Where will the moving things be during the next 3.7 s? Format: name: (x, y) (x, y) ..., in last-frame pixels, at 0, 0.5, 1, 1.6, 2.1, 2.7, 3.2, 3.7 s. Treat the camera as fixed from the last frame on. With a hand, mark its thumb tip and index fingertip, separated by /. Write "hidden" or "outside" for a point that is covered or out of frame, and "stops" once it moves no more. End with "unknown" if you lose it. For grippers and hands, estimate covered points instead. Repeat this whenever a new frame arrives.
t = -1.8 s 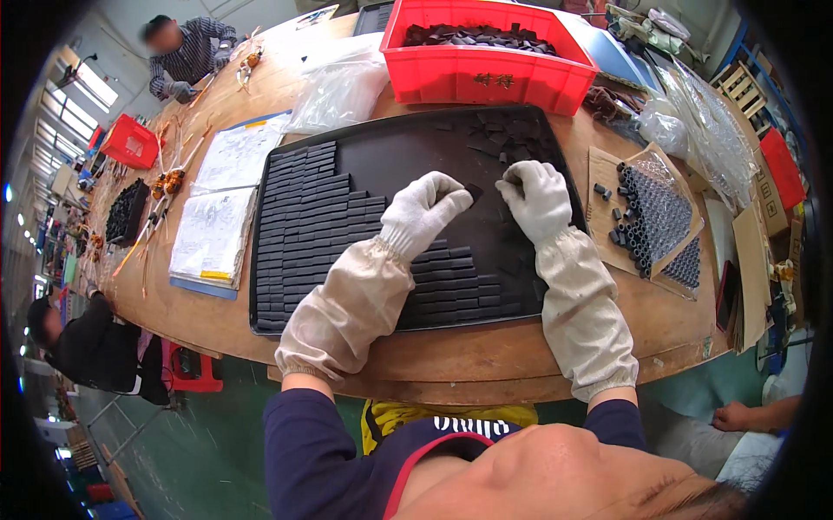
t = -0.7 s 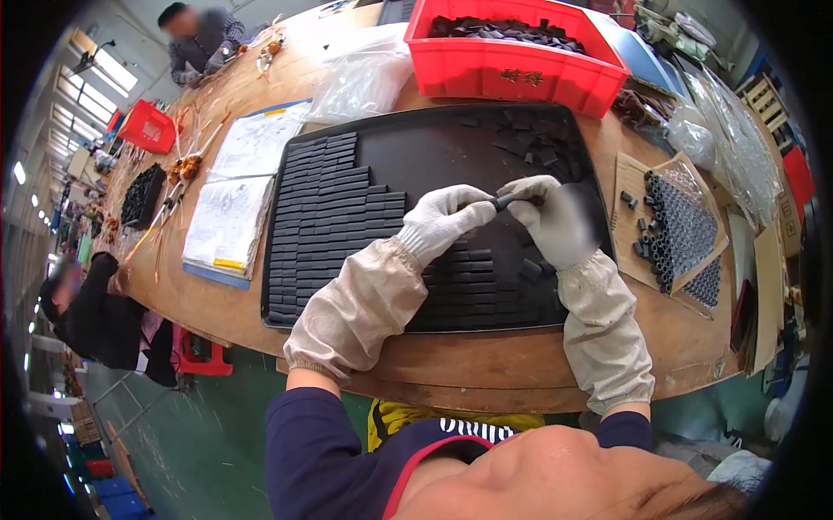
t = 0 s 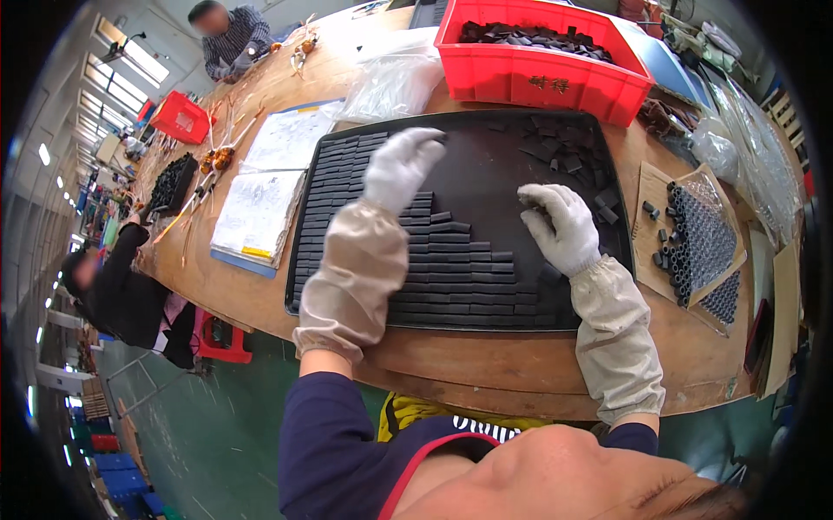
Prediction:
black rubber sleeve: (440, 138) (393, 163) (385, 141) hidden hidden hidden hidden hidden
black rubber sleeve: hidden hidden hidden hidden (547, 144) (524, 194) (514, 197) (521, 209)
left hand: (441, 150)/(438, 136) (384, 166)/(393, 155) (377, 162)/(392, 152) (552, 179)/(550, 152) (542, 151)/(539, 133) (512, 199)/(510, 188) (504, 197)/(515, 183) (514, 213)/(518, 203)
right hand: (531, 214)/(526, 193) (531, 212)/(524, 186) (519, 214)/(515, 199) (516, 228)/(514, 218) (521, 219)/(521, 211) (527, 211)/(534, 182) (535, 210)/(535, 190) (526, 223)/(521, 200)

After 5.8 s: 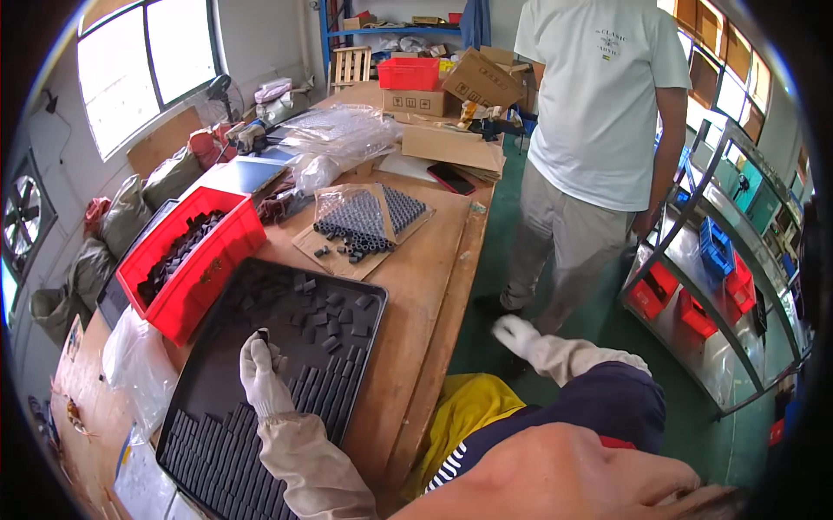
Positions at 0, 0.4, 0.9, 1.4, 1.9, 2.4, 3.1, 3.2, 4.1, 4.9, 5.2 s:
black rubber sleeve: (263, 334) (264, 335) (261, 339) (258, 341) (260, 340) (261, 341) (267, 340) (267, 342) (262, 349) stops
right hand: (493, 335)/(492, 333) (506, 461)/(507, 465) (503, 477)/(504, 482) (508, 474)/(509, 478) (497, 474)/(498, 478) (499, 476)/(501, 480) (500, 484)/(502, 488) (496, 491)/(498, 495) (509, 479)/(510, 482) (526, 423)/(530, 422) (457, 316)/(459, 290)

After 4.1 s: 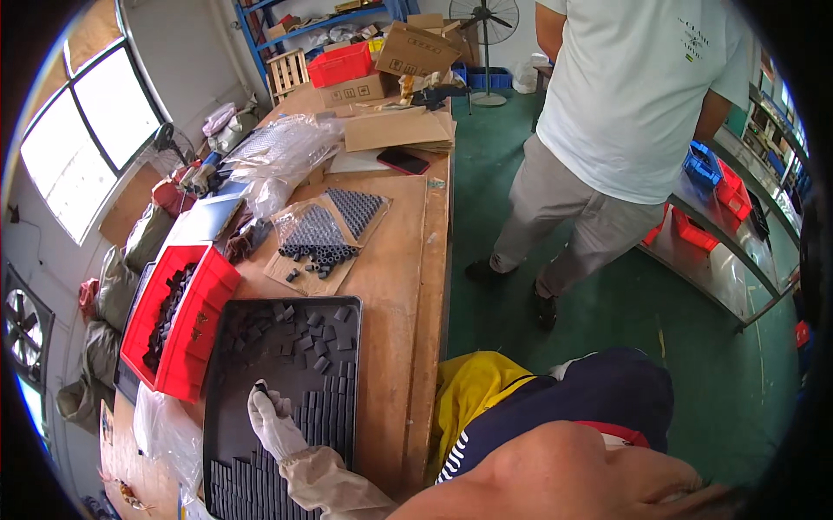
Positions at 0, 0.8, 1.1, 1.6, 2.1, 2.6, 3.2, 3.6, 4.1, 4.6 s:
black rubber sleeve: (262, 387) (266, 385) (267, 389) (279, 386) (270, 380) (229, 456) (235, 465) hidden hidden hidden
left hand: (255, 393)/(258, 386) (259, 391)/(264, 384) (257, 395)/(265, 387) (267, 388)/(283, 382) (265, 390)/(272, 381) (230, 459)/(225, 457) (234, 471)/(229, 461) (238, 469)/(236, 451) (281, 431)/(271, 423) (309, 421)/(288, 409)
right hand: (537, 445)/(539, 446) (542, 385)/(546, 382) (437, 304)/(432, 277) (408, 316)/(401, 302) (405, 311)/(398, 300) (414, 313)/(407, 310) (409, 323)/(400, 319) (410, 323)/(402, 319) (406, 323)/(399, 320) (355, 302)/(350, 286)

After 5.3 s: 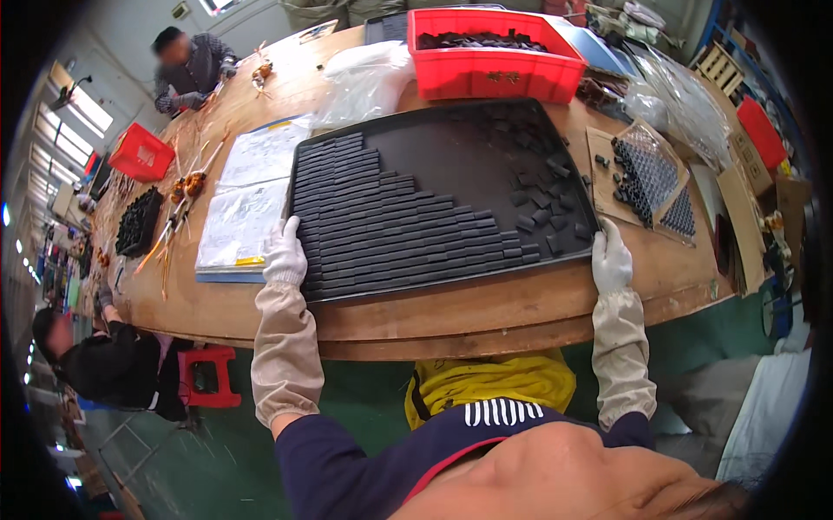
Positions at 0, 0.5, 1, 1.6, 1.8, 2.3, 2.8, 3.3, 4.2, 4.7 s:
black rubber sleeve: hidden hidden hidden hidden (511, 202) (516, 193) (525, 191) (532, 189) (502, 179) (416, 192)
small dark cylindrical core: (586, 179) (586, 179) (586, 179) (560, 184) (551, 185) (525, 190) (530, 189) (536, 188) hidden hidden
left hand: (294, 241)/(294, 217) (422, 224)/(417, 193) (475, 235)/(477, 201) (514, 202)/(503, 192) (509, 202)/(502, 193) (518, 197)/(513, 190) (528, 197)/(528, 190) (522, 194)/(520, 186) (496, 189)/(497, 176) (409, 192)/(411, 182)
right hand: (600, 233)/(603, 218) (597, 232)/(598, 223) (597, 188)/(594, 167) (534, 187)/(526, 180) (536, 222)/(521, 221) (530, 198)/(530, 182) (535, 198)/(533, 184) (540, 192)/(538, 177) (530, 195)/(534, 179) (533, 190)/(535, 178)

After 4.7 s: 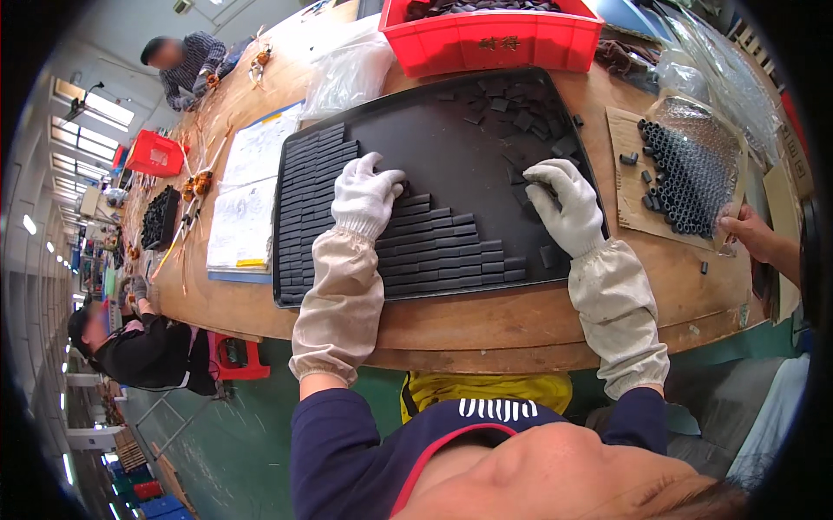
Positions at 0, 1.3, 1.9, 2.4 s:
small dark cylindrical core: hidden hidden (619, 159) (547, 182)
left hand: (396, 188)/(398, 177) (531, 198)/(529, 191) (527, 186)/(523, 180) (531, 189)/(530, 180)
right hand: (531, 190)/(533, 176) (621, 169)/(613, 145) (618, 164)/(622, 156) (550, 192)/(546, 180)

